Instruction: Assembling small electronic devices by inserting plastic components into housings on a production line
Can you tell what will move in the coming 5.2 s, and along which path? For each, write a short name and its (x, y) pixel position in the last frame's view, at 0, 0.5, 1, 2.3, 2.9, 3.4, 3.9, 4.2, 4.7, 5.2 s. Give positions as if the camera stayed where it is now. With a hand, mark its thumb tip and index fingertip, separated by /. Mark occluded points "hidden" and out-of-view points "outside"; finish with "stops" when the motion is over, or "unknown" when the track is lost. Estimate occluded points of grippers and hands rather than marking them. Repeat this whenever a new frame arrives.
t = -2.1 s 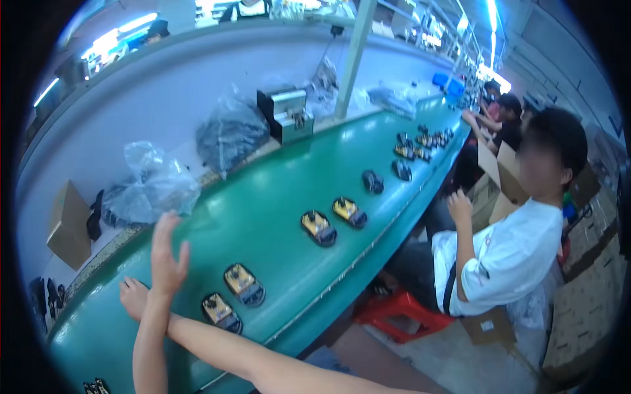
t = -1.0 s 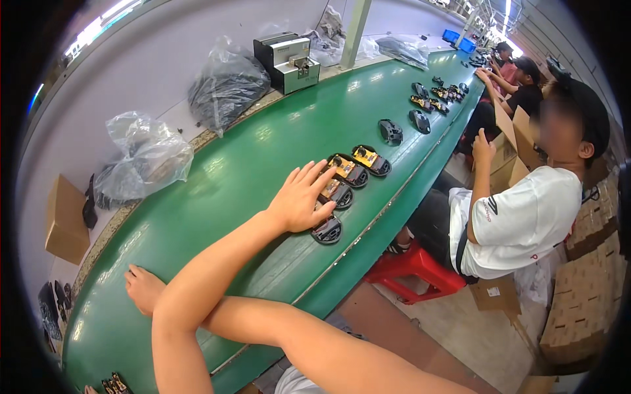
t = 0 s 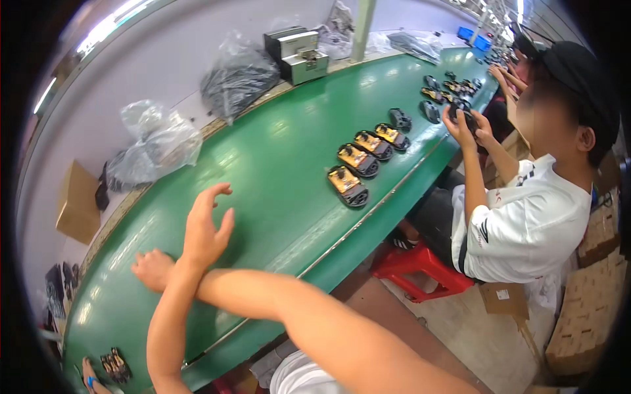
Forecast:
bunch of black scroll wheels: hidden hidden (205, 223) (208, 220) (208, 218) (202, 224) (200, 243) (198, 244) (195, 246) (209, 246)
left hand: (228, 213)/(223, 185) (186, 278)/(175, 257) (240, 276)/(224, 246) (258, 234)/(217, 211) (250, 234)/(205, 209) (248, 240)/(199, 213) (247, 265)/(199, 230) unknown
right hand: (144, 277)/(143, 271) (192, 256)/(190, 250) (191, 207)/(187, 213) (184, 205)/(184, 219) (199, 177)/(190, 194) (219, 195)/(220, 194) (222, 232)/(220, 219) (212, 215)/(219, 208) (179, 262)/(173, 253) (194, 257)/(188, 255)

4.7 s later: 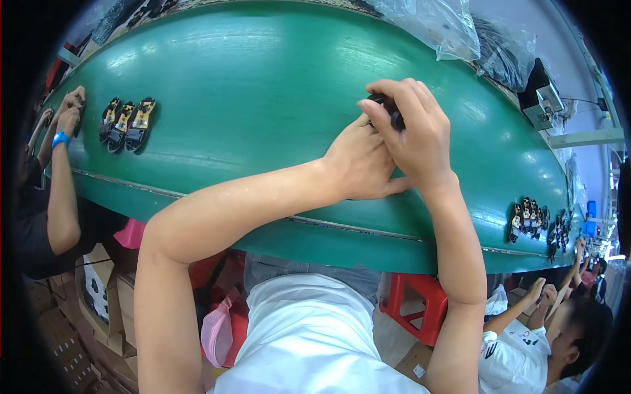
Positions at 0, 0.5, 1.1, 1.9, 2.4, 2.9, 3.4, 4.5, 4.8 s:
bunch of black scroll wheels: (386, 110) (397, 128) (404, 135) (398, 124) (392, 121) (380, 109) (380, 111) (368, 95) (365, 90)
left hand: (411, 186)/(413, 127) (407, 180)/(414, 139) (410, 180)/(418, 145) (411, 180)/(415, 142) (406, 172)/(410, 109) (398, 159)/(403, 93) (396, 155)/(406, 93) (387, 135)/(403, 77) (385, 129)/(402, 71)
right hand: (363, 104)/(374, 90) (378, 119)/(380, 111) (381, 131)/(388, 121) (385, 124)/(391, 102) (450, 82)/(434, 80) (433, 83)/(423, 83) (429, 82)/(421, 83) (421, 83)/(418, 83) (422, 84)/(419, 84)

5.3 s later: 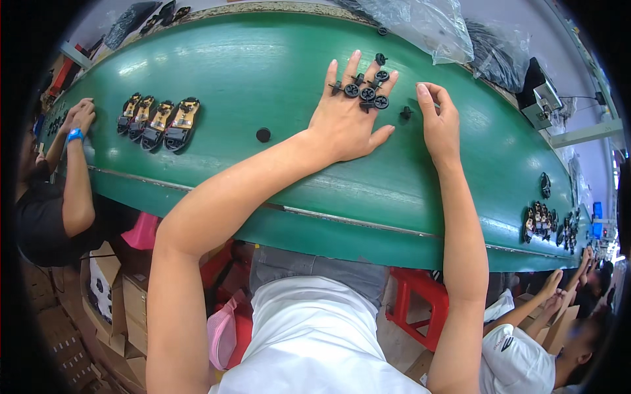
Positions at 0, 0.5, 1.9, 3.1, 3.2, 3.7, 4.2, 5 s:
bunch of black scroll wheels: (368, 93) hidden (364, 88) (361, 42) (358, 37) outside (391, 69) (362, 74)
right hand: (418, 86)/(418, 88) (419, 86)/(419, 87) (419, 85)/(416, 84) (418, 87)/(417, 86) (416, 88)/(415, 87) (413, 93)/(414, 91) (427, 68)/(429, 66) (359, 78)/(357, 59)

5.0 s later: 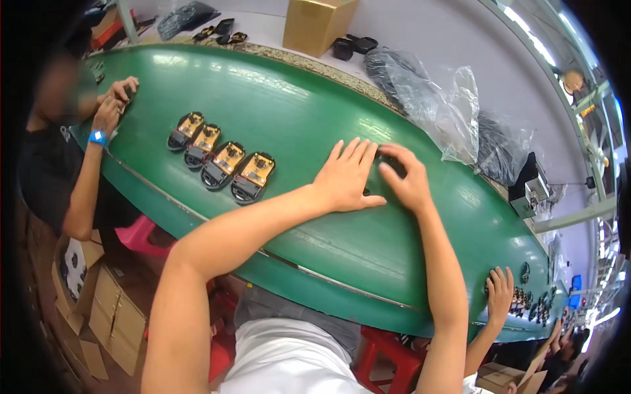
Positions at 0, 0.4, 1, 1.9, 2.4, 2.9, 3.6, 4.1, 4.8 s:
bunch of black scroll wheels: (386, 165) (399, 226) (388, 226) (393, 239) (392, 231) stops
black mouse base with circuit board: (253, 178) (253, 178) (266, 171) (343, 213) (332, 216) (353, 241) (360, 248) (358, 247) (364, 248)
left hand: (379, 200)/(373, 145) (381, 230)/(408, 194) (280, 200)/(284, 180) (350, 200)/(350, 183) (323, 205)/(321, 189) (352, 227)/(355, 217) (355, 232)/(360, 223) (352, 232)/(371, 203) (358, 232)/(376, 201)
right hand: (383, 168)/(385, 151) (386, 222)/(396, 200) (393, 224)/(396, 211) (398, 230)/(403, 220) (402, 220)/(407, 210) (370, 231)/(384, 219) (383, 230)/(382, 222) (370, 236)/(375, 223) (373, 236)/(376, 225)

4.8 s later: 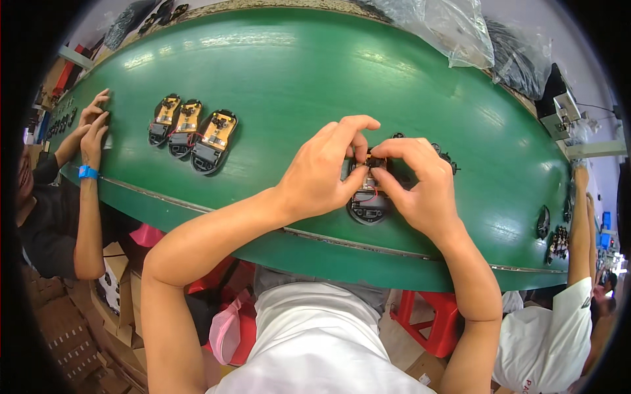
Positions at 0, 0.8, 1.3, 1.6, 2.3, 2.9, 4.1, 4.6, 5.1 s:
black mouse base with circuit board: (369, 190) (373, 192) (378, 192) (379, 194) (386, 194) (385, 199) (391, 199) stops
black mouse base with circuit board: (214, 142) (214, 142) (214, 142) (214, 142) (214, 142) (214, 142) (229, 138) (311, 175) (323, 192)
left hand: (361, 167)/(375, 126) (366, 172)/(383, 131) (368, 171)/(381, 134) (368, 174)/(381, 137) (371, 172)/(382, 138) (376, 174)/(384, 139) (217, 163)/(220, 150) (309, 211)/(323, 201) (313, 173)/(314, 152)
right hand: (380, 170)/(381, 155) (385, 171)/(386, 158) (387, 166)/(389, 157) (390, 169)/(393, 159) (394, 176)/(396, 163) (396, 170)/(396, 161) (423, 177)/(427, 157) (452, 164)/(457, 150) (340, 181)/(340, 159)

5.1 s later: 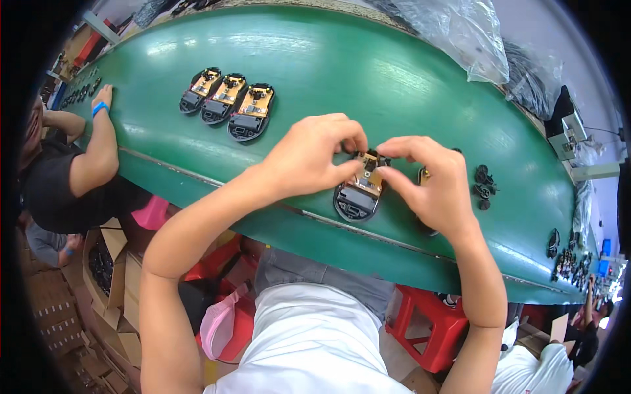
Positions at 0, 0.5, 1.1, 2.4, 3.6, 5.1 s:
black mouse base with circuit board: (361, 187) (373, 197) (376, 202) (371, 214) (371, 214) hidden
black mouse base with circuit board: (251, 112) (251, 112) (251, 112) (309, 160) (350, 202) (366, 207)
left hand: (356, 168)/(359, 148) (366, 176)/(369, 166) (368, 175)/(371, 164) (312, 182)/(314, 157) (334, 171)/(335, 161) (347, 174)/(352, 164)
right hand: (384, 176)/(388, 156) (391, 187)/(398, 173) (398, 185)/(401, 172) (463, 160)/(465, 148) (358, 174)/(358, 163) (372, 176)/(373, 161)

